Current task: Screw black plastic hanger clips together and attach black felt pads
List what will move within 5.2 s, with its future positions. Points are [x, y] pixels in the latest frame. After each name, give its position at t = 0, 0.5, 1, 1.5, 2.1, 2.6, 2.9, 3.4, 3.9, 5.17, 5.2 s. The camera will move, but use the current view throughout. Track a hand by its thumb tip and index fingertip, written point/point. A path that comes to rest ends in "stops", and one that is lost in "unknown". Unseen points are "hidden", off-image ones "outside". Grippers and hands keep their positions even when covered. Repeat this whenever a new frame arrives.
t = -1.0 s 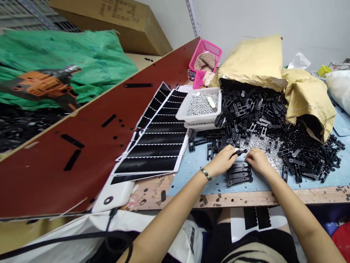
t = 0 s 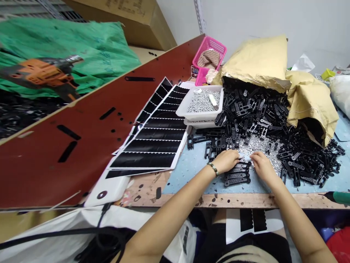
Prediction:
left hand: [238, 160]/[239, 163] [265, 150]/[268, 150] [258, 145]/[261, 145] [245, 159]/[245, 161] [241, 161]/[242, 163] [238, 158]/[244, 156] [260, 152]/[262, 148] [264, 149]/[265, 148] [261, 141]/[264, 142] [235, 173]/[239, 172] [235, 174]/[239, 174]
right hand: [255, 159]/[250, 158] [269, 154]/[269, 152] [274, 152]/[269, 148] [260, 159]/[258, 158] [243, 166]/[240, 169] [252, 162]/[249, 158] [271, 151]/[269, 149] [270, 154]/[268, 153] [251, 166]/[248, 167] [246, 177]/[243, 180] [246, 177]/[243, 180]

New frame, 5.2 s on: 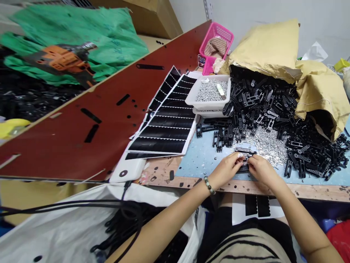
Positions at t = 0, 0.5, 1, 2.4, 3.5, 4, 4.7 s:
green electric screwdriver: hidden hidden [347, 190] [259, 137] [256, 133] [252, 136] [245, 142]
left hand: [241, 162]/[245, 162] [246, 168]/[249, 169] [248, 173]/[247, 149] [245, 169]/[245, 150] stops
right hand: [251, 166]/[248, 168] [269, 166]/[264, 161] outside [254, 140]/[257, 137] [251, 143]/[254, 139] [248, 146]/[251, 142] [246, 150]/[248, 145]

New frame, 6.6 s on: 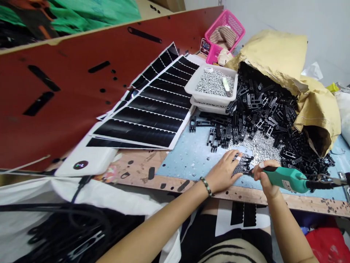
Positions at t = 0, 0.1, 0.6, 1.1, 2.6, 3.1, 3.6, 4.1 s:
green electric screwdriver: hidden hidden [294, 178] [284, 163] outside stops
white backing sheet with a few rows of black pads: [243, 216] [243, 216] [243, 216] [243, 216] [265, 221] [281, 244] outside outside
left hand: [242, 173]/[244, 156] [242, 173]/[244, 155] [242, 175]/[244, 156] [244, 175]/[247, 157] [256, 229]/[264, 213] unknown

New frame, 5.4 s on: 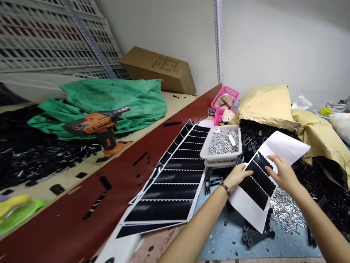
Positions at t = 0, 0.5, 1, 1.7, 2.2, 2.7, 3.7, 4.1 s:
white backing sheet with a few rows of black pads: [268, 172] [272, 178] [266, 170] [270, 168] stops
strip of black felt pads: [265, 165] [266, 171] [273, 157] [254, 170] [238, 204] outside outside outside
left hand: [256, 173]/[254, 170] [263, 177]/[265, 171] [264, 167]/[266, 160] [244, 161]/[269, 175] [239, 194]/[245, 190] outside/[261, 244] outside/[266, 256] outside/[267, 255]
right hand: [267, 167]/[266, 157] [262, 169]/[263, 159] [274, 153]/[273, 161] [259, 173]/[258, 170] unknown

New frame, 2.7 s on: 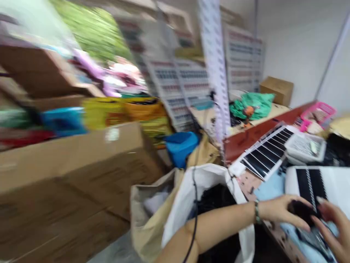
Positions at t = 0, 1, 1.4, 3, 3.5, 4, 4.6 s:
strip of black felt pads: [302, 211] [301, 245] [304, 249] [305, 218] [305, 215] [306, 230] [306, 241]
left hand: [312, 236]/[316, 211] [293, 244]/[313, 240] [297, 252]/[314, 240] [312, 230]/[317, 225] [311, 224]/[315, 230] [313, 239]/[319, 237] [300, 233]/[316, 236]

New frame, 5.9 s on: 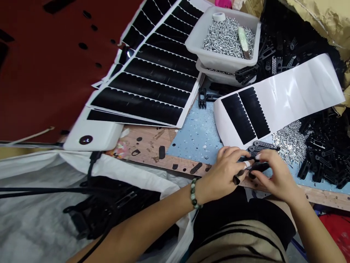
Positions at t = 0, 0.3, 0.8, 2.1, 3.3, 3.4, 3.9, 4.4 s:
strip of black felt pads: [241, 175] [232, 176] [242, 176] [241, 171] [247, 168] [246, 169] hidden hidden
left hand: [244, 170]/[252, 169] [237, 167]/[250, 160] [240, 165]/[252, 159] [238, 164]/[253, 154] [249, 157]/[260, 147] [249, 158]/[260, 148] [249, 157]/[262, 145] [255, 173]/[262, 147]
right hand: [256, 168]/[257, 163] [264, 158]/[265, 155] [260, 151]/[260, 153] [261, 146]/[260, 149] [272, 143]/[269, 144] [270, 142]/[267, 144] [268, 142]/[268, 145] [263, 152]/[256, 144]

